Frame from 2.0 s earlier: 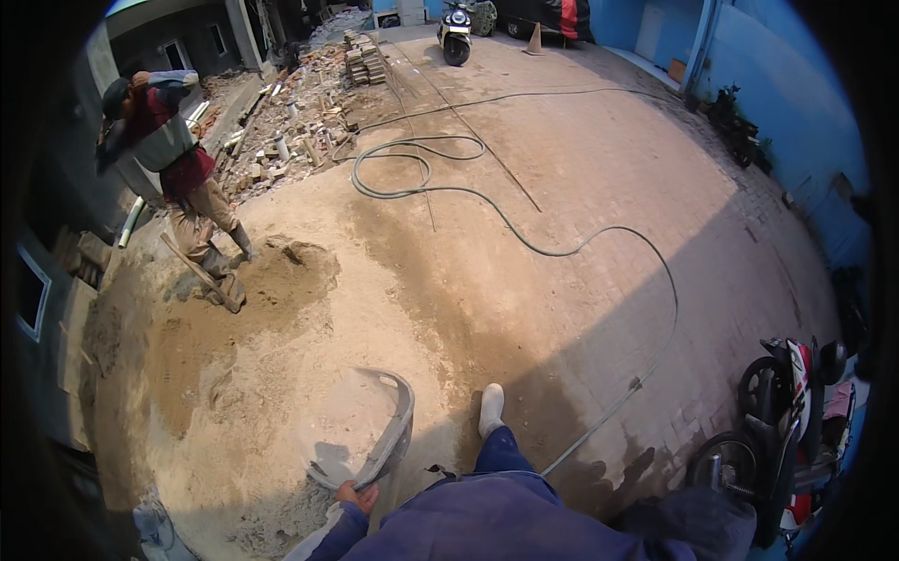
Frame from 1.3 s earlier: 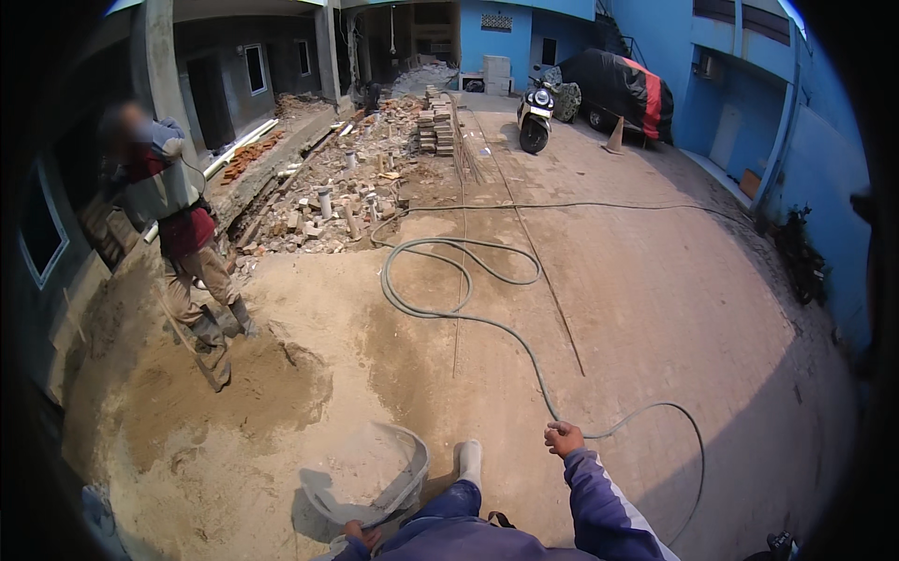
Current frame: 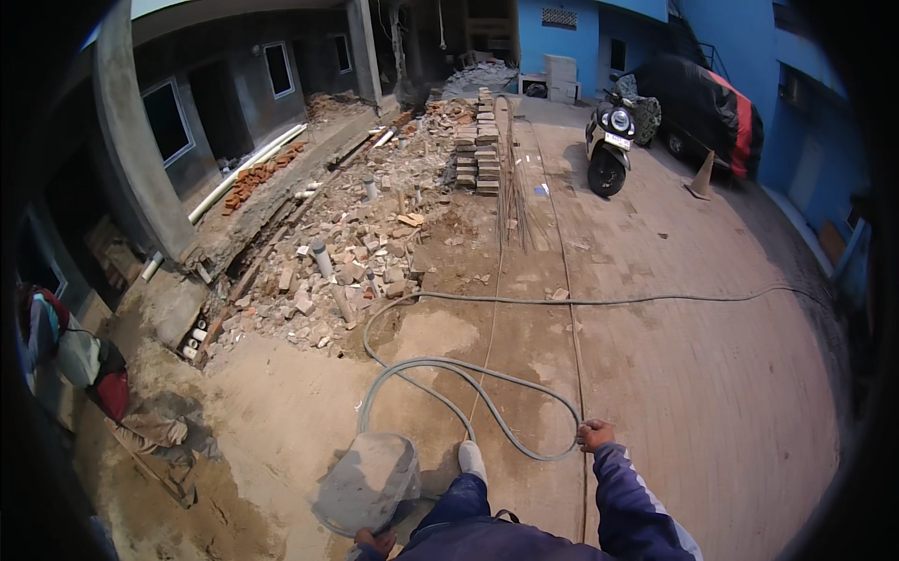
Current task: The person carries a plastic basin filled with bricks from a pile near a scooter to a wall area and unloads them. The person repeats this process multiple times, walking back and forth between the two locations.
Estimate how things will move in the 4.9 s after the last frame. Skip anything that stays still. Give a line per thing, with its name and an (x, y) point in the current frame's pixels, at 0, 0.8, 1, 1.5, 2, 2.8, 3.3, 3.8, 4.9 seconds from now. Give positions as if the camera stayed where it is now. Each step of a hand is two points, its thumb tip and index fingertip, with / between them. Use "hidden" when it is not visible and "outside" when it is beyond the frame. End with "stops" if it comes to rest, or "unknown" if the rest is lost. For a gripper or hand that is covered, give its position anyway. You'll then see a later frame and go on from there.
gray plastic basin: (368, 484) (385, 330) (387, 315) (395, 279) (399, 216) (419, 197) (425, 178) (467, 202) (472, 197)
left hand: (367, 527)/(376, 525) (385, 356)/(391, 361) (389, 337)/(398, 342) (393, 283)/(401, 287) (379, 209)/(384, 212) (406, 188)/(408, 189) (419, 173)/(420, 177) (454, 196)/(450, 200) (456, 193)/(452, 197)
right hand: (579, 425)/(578, 423) (564, 360)/(563, 363) (546, 286)/(545, 287) (528, 240)/(523, 240) (518, 227)/(517, 230) (501, 166)/(502, 168) (504, 160)/(505, 164) (504, 171)/(506, 174) (495, 192)/(494, 184)

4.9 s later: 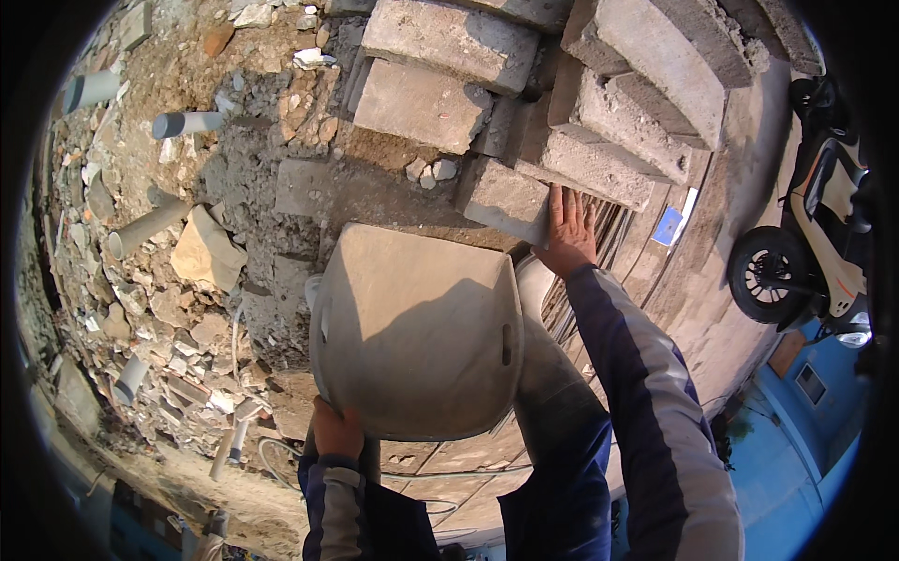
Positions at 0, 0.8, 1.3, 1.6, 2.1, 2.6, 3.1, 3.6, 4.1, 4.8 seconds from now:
gray plastic basin: (417, 331) (424, 296) stops
gray concrete brick: (503, 201) (390, 308) (374, 293) stops
gray concrete brick: hidden (509, 197) (496, 194) (496, 199) (474, 311) (457, 321) stops
gray concrete brick: (653, 63) (653, 63) (653, 63) (653, 63) (653, 63) (653, 63) (637, 65) (614, 81) (393, 333) (374, 326)
gray concrete brick: (622, 126) (622, 126) (622, 126) (622, 126) (622, 126) (622, 126) (622, 126) (622, 126) (622, 126) (607, 105)
left hand: (348, 405)/(329, 399) (359, 379)/(345, 378) (417, 431)/(400, 408) (462, 411)/(448, 386) (462, 401)/(447, 376) (457, 395)/(444, 375) (462, 392)/(450, 370) (454, 381)/(443, 360) (378, 364)/(366, 346) (400, 363)/(390, 345)
right hand: (535, 245)/(562, 181) (427, 356)/(445, 309) (531, 234)/(540, 174) (534, 250)/(540, 179) (482, 370)/(504, 320) (678, 198)/(689, 200) (691, 121)/(678, 140) (623, 139)/(660, 36) (401, 381)/(431, 331) (645, 176)/(660, 82)

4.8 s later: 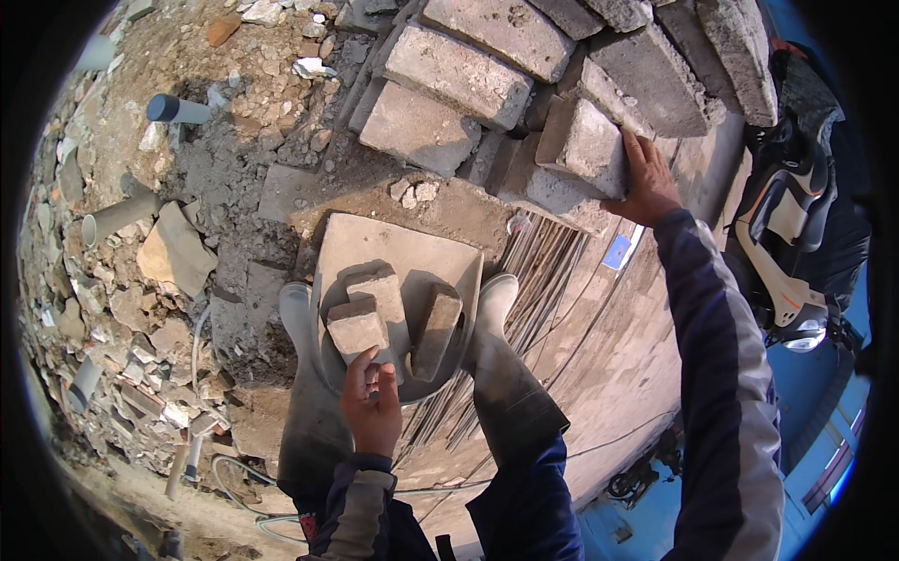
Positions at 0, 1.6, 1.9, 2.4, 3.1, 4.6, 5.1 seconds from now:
gray concrete brick: (434, 332) (434, 332) (434, 332) (434, 332) (434, 332) hidden (445, 310)
gray concrete brick: (358, 332) (358, 332) (358, 332) (358, 332) hidden hidden (347, 308)
gray concrete brick: (582, 147) (422, 341) (422, 341) (422, 341) (422, 341) (422, 341) (421, 307)
gray concrete brick: (555, 196) (556, 188) (542, 174) (542, 207) (345, 341) (350, 349) (330, 355)
gray concrete brick: hidden hidden hidden hidden (542, 184) (456, 329) (396, 361)
left hand: (388, 368)/(376, 352) (390, 369)/(379, 355) (373, 362)/(368, 350) (371, 364)/(367, 351) (374, 366)/(350, 357) (324, 356)/(317, 346) (290, 311)/(306, 318)
right hand: (606, 207)/(627, 129) (564, 243)/(606, 188) (557, 219)/(587, 154) (540, 249)/(578, 182) (433, 377)/(451, 338) (456, 357)/(485, 311) (469, 337)/(477, 344)

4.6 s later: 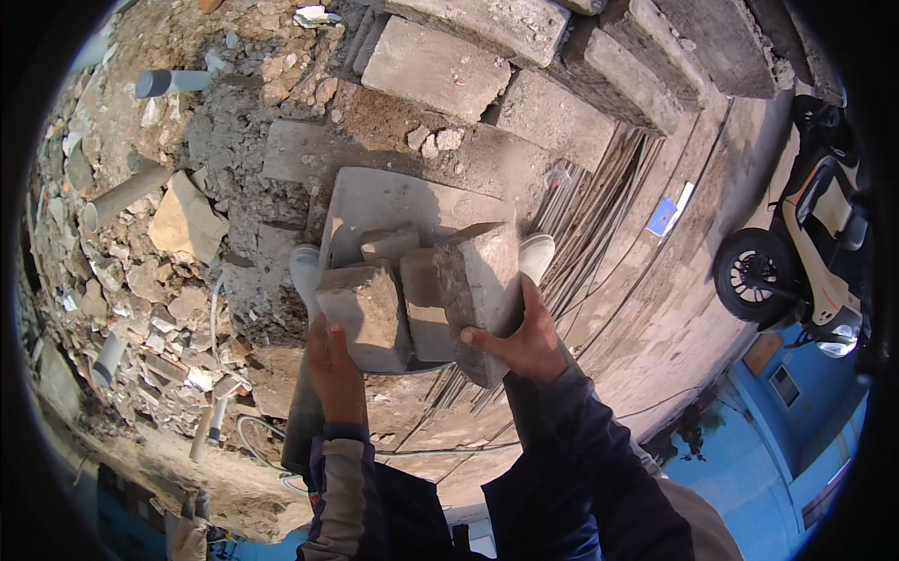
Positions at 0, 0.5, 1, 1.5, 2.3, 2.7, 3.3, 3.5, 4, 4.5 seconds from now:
gray plastic basin: (419, 266) (413, 268) (409, 270) (414, 268) (459, 329) outside outside outside outside outside
gray concrete brick: (391, 245) (387, 244) (382, 246) (388, 246) (422, 299) outside outside outside outside hidden
gray concrete brick: hidden (474, 270) (469, 274) (476, 270) (554, 347) outside hidden outside outside outside
gray concrete brick: hidden (365, 268) (361, 271) (368, 273) (379, 360) hidden hidden hidden hidden hidden
gray concrete brick: (426, 302) (442, 270) (437, 269) (441, 266) (512, 386) outside hidden outside outside outside
gray concrete brick: (364, 316) (348, 319) (342, 321) (357, 326) (368, 418) outside outside outside outside outside
gray concrete brick: (479, 299) (415, 327) (409, 331) (427, 333) (470, 433) outside outside outside outside outside
left hand: (332, 326)/(327, 313) (300, 276)/(320, 280) (288, 279)/(298, 279) (321, 285)/(331, 286) (312, 362)/(323, 360) outside outside outside outside outside
right hand: (478, 330)/(515, 277) (498, 301)/(507, 308) (486, 292)/(486, 295) (485, 290)/(483, 294) (582, 360)/(569, 381) (757, 553)/outside unknown

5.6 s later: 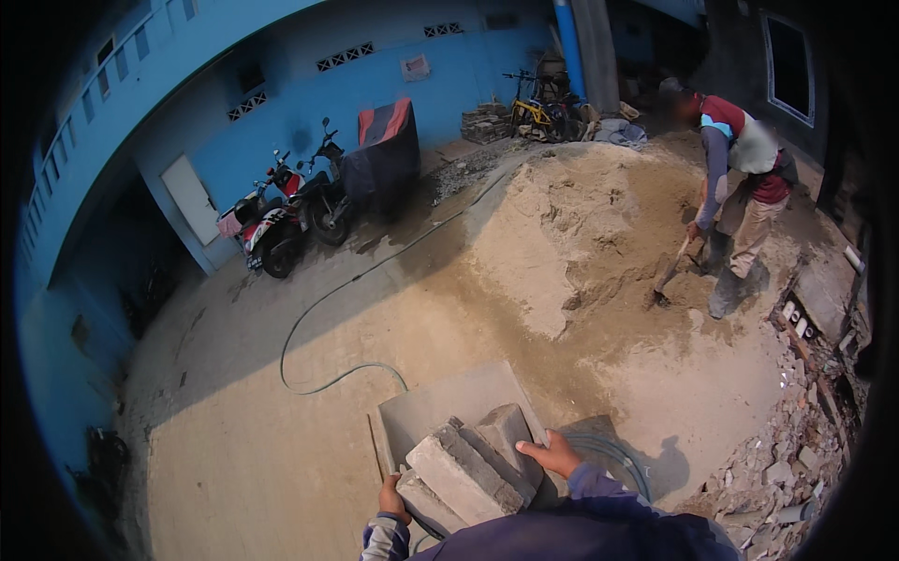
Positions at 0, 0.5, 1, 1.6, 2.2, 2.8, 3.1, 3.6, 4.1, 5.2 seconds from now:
gray plastic basin: (464, 442) (428, 312) (420, 226) (419, 178) (431, 150) (441, 128) (450, 123) (458, 114) (459, 107) (473, 109)
gray concrete brick: (507, 433) (461, 304) (443, 221) (435, 174) (443, 147) (452, 126) (459, 120) (467, 112) (466, 105) (479, 109)
gray concrete brick: (493, 457) (452, 323) (434, 232) (427, 181) (436, 151) (446, 129) (455, 124) (462, 114) (462, 107) hidden
gray concrete brick: (428, 502) (401, 359) (393, 251) (399, 194) (411, 159) (426, 135) (436, 129) (445, 118) (447, 111) (461, 111)
gray concrete brick: (464, 475) (439, 363) (428, 269) (422, 214) (432, 177) (441, 152) (453, 143) (459, 132) (460, 123) (472, 123)
left hand: (397, 479)/(413, 478) (378, 339)/(392, 343) (382, 243)/(391, 249) (391, 189)/(398, 194) (408, 157)/(413, 161) (421, 132)/(425, 135) (432, 127)/(436, 131) (443, 116)/(446, 119) (444, 109)/(447, 112) (463, 109)/(463, 112)
right hand: (518, 452)/(536, 445) (464, 302)/(478, 305) (441, 213)/(454, 221) (435, 170)/(445, 177) (441, 143)/(447, 148) (452, 125)/(458, 128) (458, 118)/(464, 120) (466, 110)/(470, 113) (467, 103)/(471, 105) (479, 107)/(482, 111)

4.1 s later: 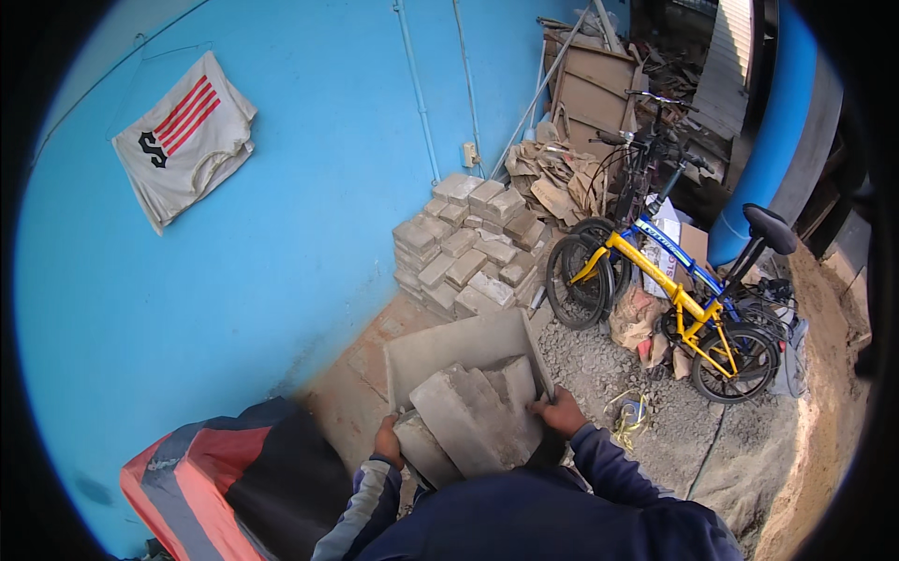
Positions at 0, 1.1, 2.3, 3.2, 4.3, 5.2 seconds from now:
gray plastic basin: (469, 398) (464, 269) (473, 280) stops
gray concrete brick: (511, 386) (488, 244) (491, 261) hidden hidden (456, 227)
gray concrete brick: (493, 407) hidden hidden (465, 248) (484, 281) (409, 219)
gray concrete brick: (424, 449) (423, 305) (440, 320) (450, 322) stops
gray concrete brick: (465, 421) (462, 288) (475, 300) (457, 229) (436, 206) (436, 206)
left hand: (393, 414)/(410, 414) (419, 267)/(421, 276) (434, 285)/(429, 293) (428, 304)/(414, 302) (416, 307)/(404, 304) (417, 308)/(404, 307)
right hand: (531, 404)/(541, 398) (500, 282)/(509, 294) (498, 299)/(507, 311) (463, 239)/(478, 236) (470, 290)/(500, 270) (405, 217)/(430, 220)

